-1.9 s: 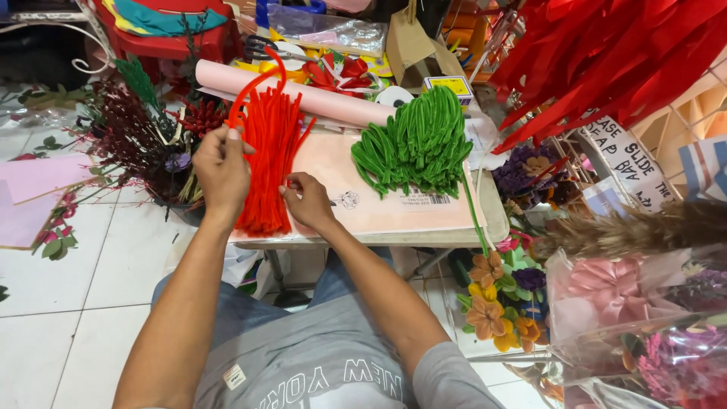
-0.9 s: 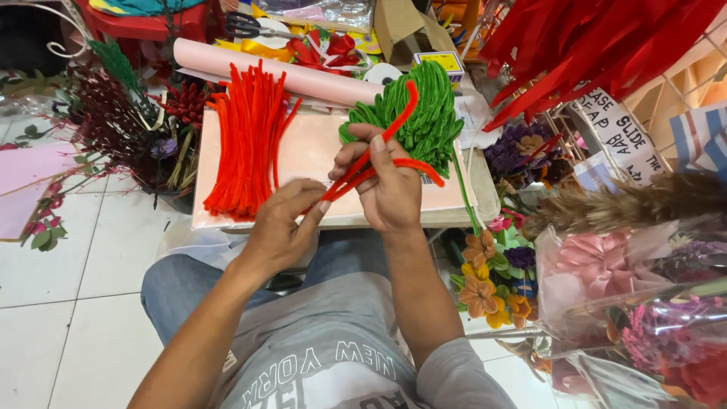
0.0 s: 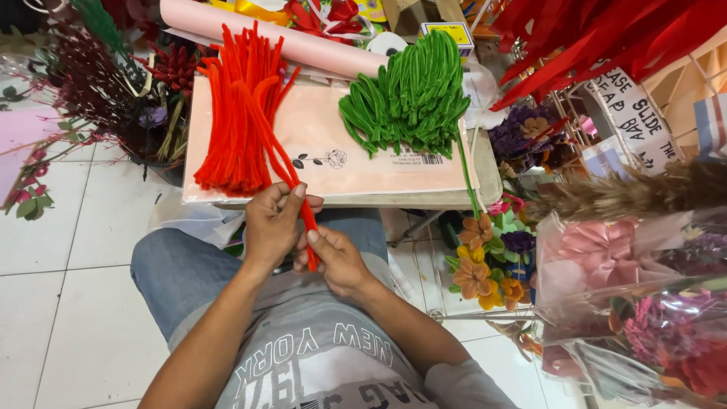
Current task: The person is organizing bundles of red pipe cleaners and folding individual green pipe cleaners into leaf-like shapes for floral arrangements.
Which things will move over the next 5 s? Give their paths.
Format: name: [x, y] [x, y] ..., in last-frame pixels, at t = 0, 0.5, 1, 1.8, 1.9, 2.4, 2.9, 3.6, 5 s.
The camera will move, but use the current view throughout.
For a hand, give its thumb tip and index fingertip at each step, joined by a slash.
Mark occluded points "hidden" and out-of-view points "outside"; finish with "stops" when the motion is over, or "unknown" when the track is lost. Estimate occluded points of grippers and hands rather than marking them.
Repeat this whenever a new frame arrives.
red pipe cleaner: [290, 173] [307, 177] [311, 184] [345, 195] [349, 181] [358, 203] [344, 212] [327, 240] [344, 220]
red pipe cleaner: [282, 173] [298, 180] [302, 184] [324, 188] [373, 205] [361, 205] [346, 213] [329, 241] [346, 221]
left hand: [302, 187]/[309, 186] [321, 211]/[325, 203] [325, 211]/[326, 202] [326, 248]/[335, 241] [325, 257]/[335, 252] [302, 253]/[312, 256] [306, 264]/[304, 250] [313, 254]/[324, 260] [304, 259]/[314, 258]
right hand: [311, 229]/[300, 242] [314, 231]/[309, 248] [313, 246]/[320, 254] [334, 240]/[318, 226] [329, 232]/[316, 231] [356, 196]/[344, 204] [343, 200]/[333, 210] [372, 182]/[360, 190] [363, 193]/[353, 196]

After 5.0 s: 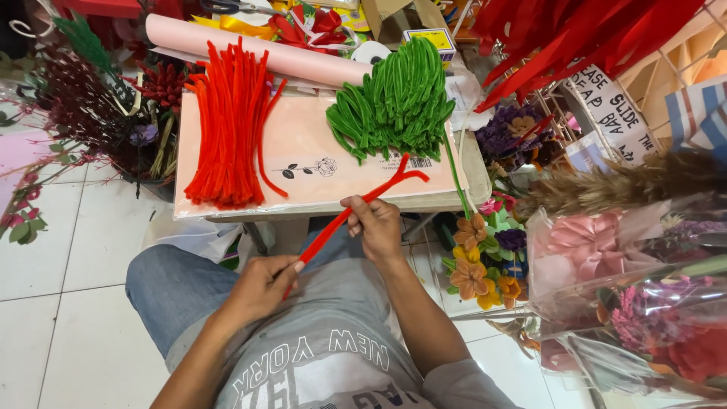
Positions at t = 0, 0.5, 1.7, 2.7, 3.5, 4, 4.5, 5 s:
red pipe cleaner: [335, 225] [336, 228] [320, 243] [320, 246] [319, 239] [315, 223] [313, 217] [311, 210]
red pipe cleaner: [337, 226] [338, 230] [323, 244] [323, 247] [321, 240] [318, 224] [316, 217] [315, 210]
left hand: [297, 265]/[307, 264] [301, 265]/[315, 262] [311, 249]/[322, 252] [312, 253]/[319, 256] [310, 248]/[317, 251] [302, 231]/[307, 227] [305, 228]/[307, 228] [307, 224]/[313, 225]
right hand: [353, 197]/[344, 201] [363, 194]/[352, 199] [368, 188]/[369, 196] [366, 192]/[378, 188] [347, 199]/[337, 205] [325, 239]/[320, 222] [324, 216]/[315, 217] [322, 201]/[311, 202]

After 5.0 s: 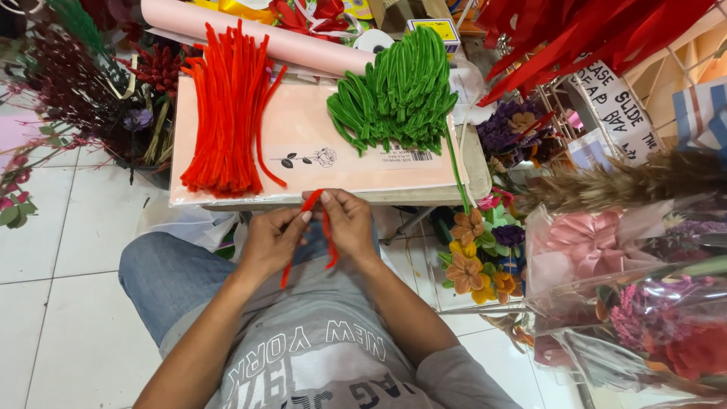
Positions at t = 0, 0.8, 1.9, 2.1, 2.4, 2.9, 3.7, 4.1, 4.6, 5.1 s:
red pipe cleaner: [311, 201] [305, 222] [311, 213] [311, 218] [302, 219] [288, 213] [290, 217] [288, 210] [296, 219] [309, 215]
red pipe cleaner: [315, 201] [307, 223] [317, 220] [315, 224] [305, 225] [292, 215] [293, 219] [290, 212] [298, 223] [311, 220]
left hand: [307, 215]/[312, 216] [308, 225]/[313, 211] [310, 219]/[315, 222] [312, 222]/[317, 227] [303, 214]/[307, 222] [290, 192]/[295, 202] [293, 195]/[298, 199] [276, 190]/[274, 191] [271, 202]/[275, 208] [292, 210]/[294, 216]
right hand: [322, 193]/[311, 193] [318, 213]/[312, 219] [320, 199]/[311, 194] [311, 198]/[303, 192] [305, 204]/[297, 196] [300, 226]/[293, 236] [297, 228]/[289, 239] [310, 230]/[302, 245] [325, 233]/[321, 251] [321, 235]/[335, 196]

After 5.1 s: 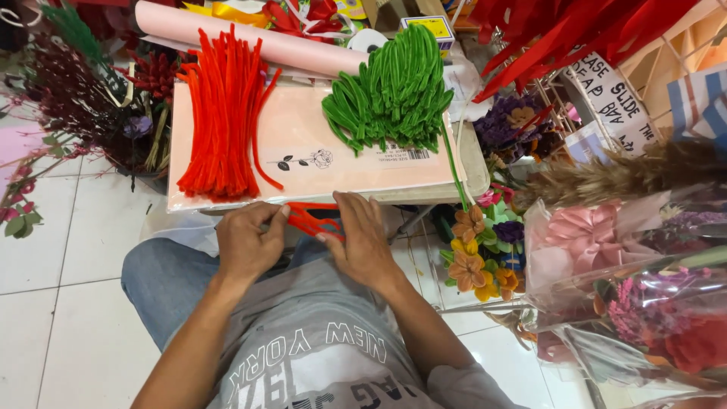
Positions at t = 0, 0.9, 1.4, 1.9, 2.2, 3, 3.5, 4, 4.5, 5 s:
red pipe cleaner: [304, 218] [297, 225] [292, 229] [281, 226] [281, 237] [277, 252] [268, 239] [267, 240] [284, 233] [297, 244]
red pipe cleaner: [307, 223] [299, 227] [294, 230] [284, 228] [282, 240] [280, 256] [270, 241] [269, 242] [286, 235] [304, 248]
left hand: [287, 213]/[290, 219] [311, 249]/[293, 265] [270, 216]/[267, 235] [259, 191]/[282, 201] [250, 184]/[274, 195] [246, 178]/[271, 192] [239, 176]/[261, 191] [231, 167]/[254, 170] [283, 217]/[280, 211] [291, 233]/[293, 229]
right hand: [316, 237]/[329, 198] [310, 257]/[319, 265] [315, 241]/[309, 252] [292, 237]/[287, 260] [286, 242]/[285, 269] [289, 244]/[269, 268] [276, 247]/[276, 268] [279, 259]/[277, 277] [296, 235]/[292, 222] [296, 231]/[296, 226]

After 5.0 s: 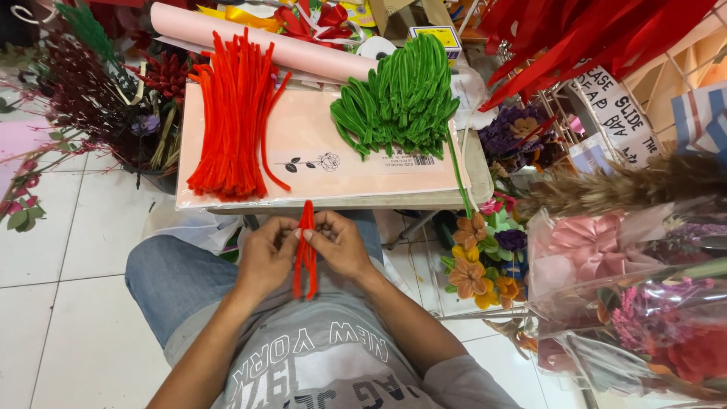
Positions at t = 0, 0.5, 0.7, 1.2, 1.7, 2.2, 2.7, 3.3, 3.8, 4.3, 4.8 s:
red pipe cleaner: [303, 244] [296, 210] [287, 203] [286, 209] [296, 210] [283, 213] [308, 241] [314, 230] [305, 248] [310, 245] [308, 233]
red pipe cleaner: [310, 248] [310, 244] [336, 226] [321, 251] [319, 246] [375, 221] [336, 222] [347, 228] [376, 237] [374, 240] [332, 232]
left hand: [298, 233]/[300, 229] [280, 221]/[284, 219] [251, 210]/[253, 208] [271, 216]/[271, 217] [281, 220]/[281, 220] [275, 217]/[277, 216] [311, 236]/[317, 232] [300, 241]/[308, 239] [294, 249]/[294, 250] [294, 244]/[289, 253] [301, 232]/[307, 233]
right hand: [303, 231]/[303, 226] [303, 248]/[303, 238] [341, 220]/[342, 213] [322, 252]/[324, 251] [320, 252]/[316, 245] [366, 211]/[367, 205] [315, 210]/[315, 214] [325, 212]/[326, 217] [319, 245]/[318, 246] [320, 248]/[312, 250] [307, 218]/[303, 222]

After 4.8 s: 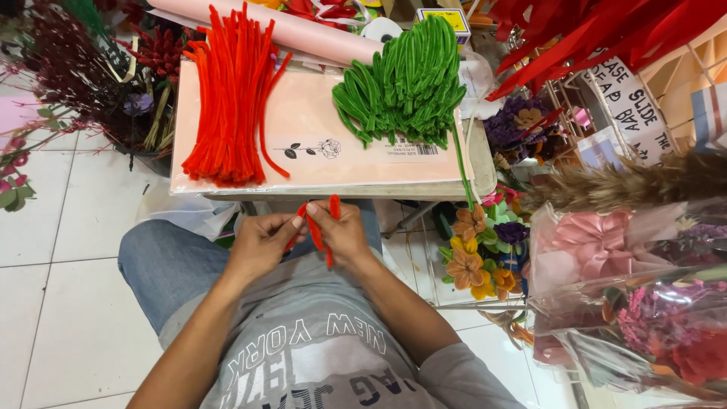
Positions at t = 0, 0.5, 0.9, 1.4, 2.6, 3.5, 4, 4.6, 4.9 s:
red pipe cleaner: [308, 222] [306, 225] [306, 218] [302, 220] [302, 219] [302, 233] [304, 220] [271, 236] [301, 240]
red pipe cleaner: [333, 222] [329, 219] [334, 216] [327, 212] [331, 222] [367, 229] [327, 231] [336, 226] [329, 214]
left hand: [301, 220]/[307, 222] [307, 216]/[310, 216] [301, 221]/[305, 222] [300, 210]/[303, 214] [292, 213]/[296, 216] [294, 212]/[298, 216] [305, 222]/[311, 219] [263, 199]/[272, 197] [324, 230]/[328, 231]
right hand: [307, 206]/[303, 210] [305, 199]/[301, 202] [303, 204]/[304, 204] [301, 204]/[298, 202] [314, 223]/[313, 238] [304, 225]/[298, 209] [306, 229]/[305, 241] [332, 192]/[305, 188] [321, 192]/[296, 185]

